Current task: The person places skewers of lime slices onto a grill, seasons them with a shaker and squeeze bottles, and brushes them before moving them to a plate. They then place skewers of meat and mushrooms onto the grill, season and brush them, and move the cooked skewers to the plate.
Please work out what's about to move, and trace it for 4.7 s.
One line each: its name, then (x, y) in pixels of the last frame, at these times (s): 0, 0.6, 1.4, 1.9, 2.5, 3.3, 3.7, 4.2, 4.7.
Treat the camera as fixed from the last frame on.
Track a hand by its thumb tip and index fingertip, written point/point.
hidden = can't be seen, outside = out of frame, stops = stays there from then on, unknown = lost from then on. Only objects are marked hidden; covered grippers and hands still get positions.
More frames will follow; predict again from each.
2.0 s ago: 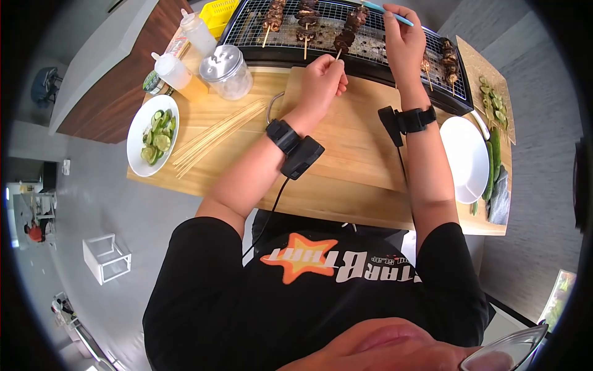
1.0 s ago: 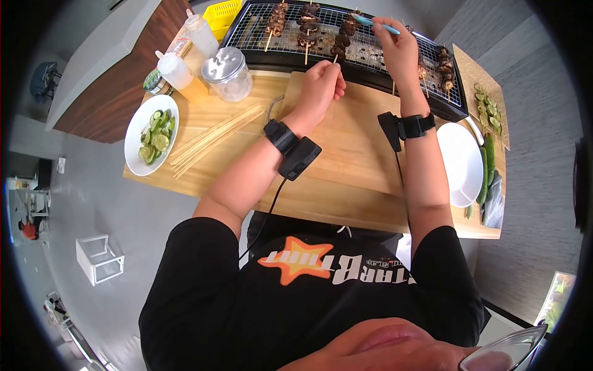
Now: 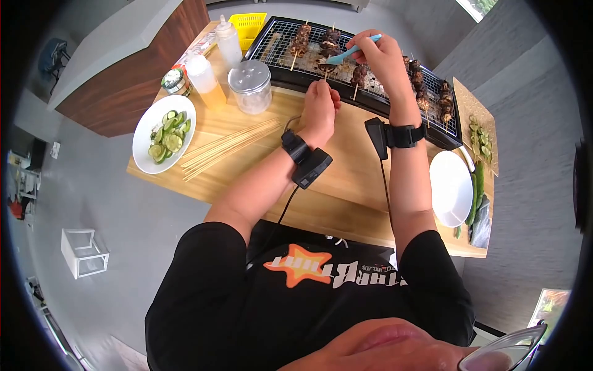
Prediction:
light blue basting brush: (350, 52) (373, 34) (356, 57) (364, 45) (376, 39) (343, 32) (341, 46) (357, 29) (340, 34)
light brown mushroom skewer: (300, 41) (300, 41) (300, 41) (300, 41) (300, 41) (318, 49) (318, 50) (309, 44) (317, 49)
left hand: (325, 82)/(330, 90) (333, 81)/(335, 88) (330, 77)/(331, 85) (329, 78)/(332, 88) (299, 62)/(313, 89) (306, 71)/(308, 82) (306, 71)/(308, 81) (306, 64)/(308, 76) (310, 67)/(310, 81)
right hand: (360, 41)/(352, 46) (379, 34)/(376, 31) (371, 45)/(367, 41) (370, 42)/(372, 42) (385, 29)/(384, 31) (350, 31)/(346, 29) (352, 26)/(345, 36) (372, 22)/(363, 23) (351, 29)/(346, 30)

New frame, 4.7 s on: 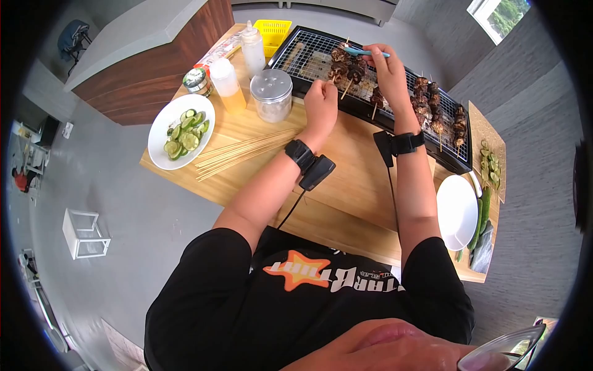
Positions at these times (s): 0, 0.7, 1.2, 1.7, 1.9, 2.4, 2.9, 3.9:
light blue basting brush: (363, 52) (364, 51) (381, 54) (398, 200) (400, 205) (411, 219) stops
light brown mushroom skewer: (339, 63) (339, 62) (338, 63) (342, 63) (343, 60) (370, 60) (453, 164) (449, 192)
dark mushroom skewer: (357, 70) (357, 70) (357, 70) (362, 68) (364, 69) (395, 75) (463, 191) (459, 210)
left hand: (331, 82)/(330, 95) (326, 83)/(328, 96) (325, 83)/(328, 93) (339, 87)/(347, 99) (342, 89)/(350, 99) (376, 118)/(378, 128) (419, 220)/(416, 229) (421, 243)/(411, 252)
right hand: (375, 48)/(369, 48) (376, 48)/(369, 47) (401, 46)/(390, 45) (388, 222)/(389, 211) (382, 236)/(386, 226) (400, 238)/(406, 225) (421, 226)/(412, 220) (428, 239)/(422, 232)

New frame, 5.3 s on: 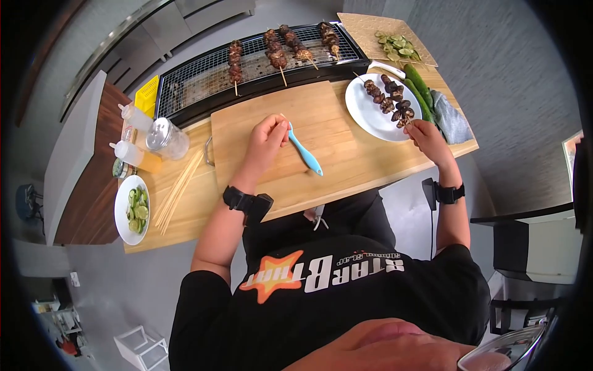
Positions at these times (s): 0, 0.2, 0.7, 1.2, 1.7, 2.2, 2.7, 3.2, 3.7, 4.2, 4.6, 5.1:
lime slice skewer: (390, 48) (390, 48) (390, 48) (390, 48) (386, 47) (381, 46) (379, 45) (376, 44) (376, 41) (417, 30) (416, 46) (414, 48)
left hand: (285, 123)/(289, 130) (288, 126)/(291, 133) (291, 130)/(293, 137) stops
right hand: (408, 127)/(408, 135) (411, 126)/(415, 132) (415, 70)/(419, 71) (391, 63)/(405, 66) (392, 61)/(398, 70) (389, 65)/(393, 72) (389, 64)/(390, 69) (382, 60)/(386, 69) (390, 60)/(393, 68) (436, 53)/(435, 58) (438, 65)/(439, 69) (436, 70)/(439, 75)

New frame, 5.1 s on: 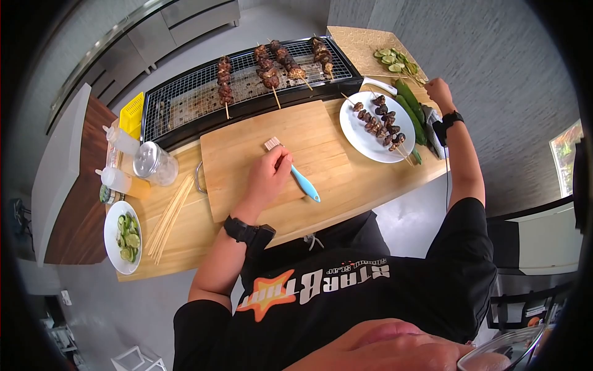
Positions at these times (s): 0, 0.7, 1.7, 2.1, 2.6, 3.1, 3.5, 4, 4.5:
meat skewer with pale end piece: (287, 60) (287, 60) (287, 60) (287, 60) (283, 64) (345, 30) (378, 61) (373, 61) (373, 61)
dark charred meat skewer: (322, 56) (322, 56) (322, 56) (322, 56) (322, 56) (322, 56) (322, 56) (321, 56) (370, 55)
lime slice skewer: (408, 64) (393, 61) stops
right hand: (427, 85)/(429, 89) (409, 77)/(410, 77) (421, 73)/(424, 75) (393, 60)/(397, 66) (302, 85)/(311, 85) (365, 58)/(368, 61) (393, 71)/(401, 74) (329, 77)/(332, 85) (385, 67)/(388, 79)

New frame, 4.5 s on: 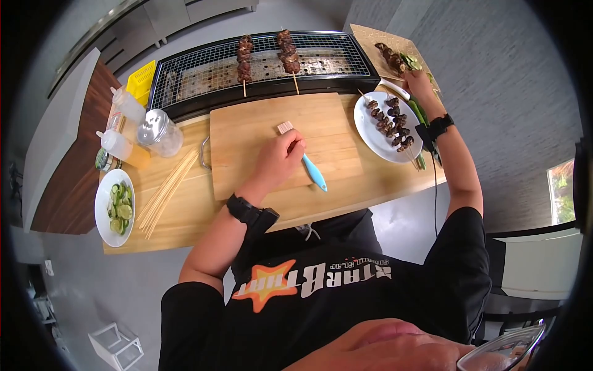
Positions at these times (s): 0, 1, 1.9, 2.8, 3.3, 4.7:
slim reddish meat skewer: (244, 60) (244, 60) (244, 60) (297, 30) (384, 63) (383, 61)
thick reddish meat skewer: (288, 53) (296, 49) (394, 59) (404, 62) stops
right hand: (404, 71)/(404, 84) (307, 83)/(301, 86) (397, 61)/(398, 58) (312, 62)/(305, 66) (400, 81)/(401, 90) (403, 80)/(402, 86)

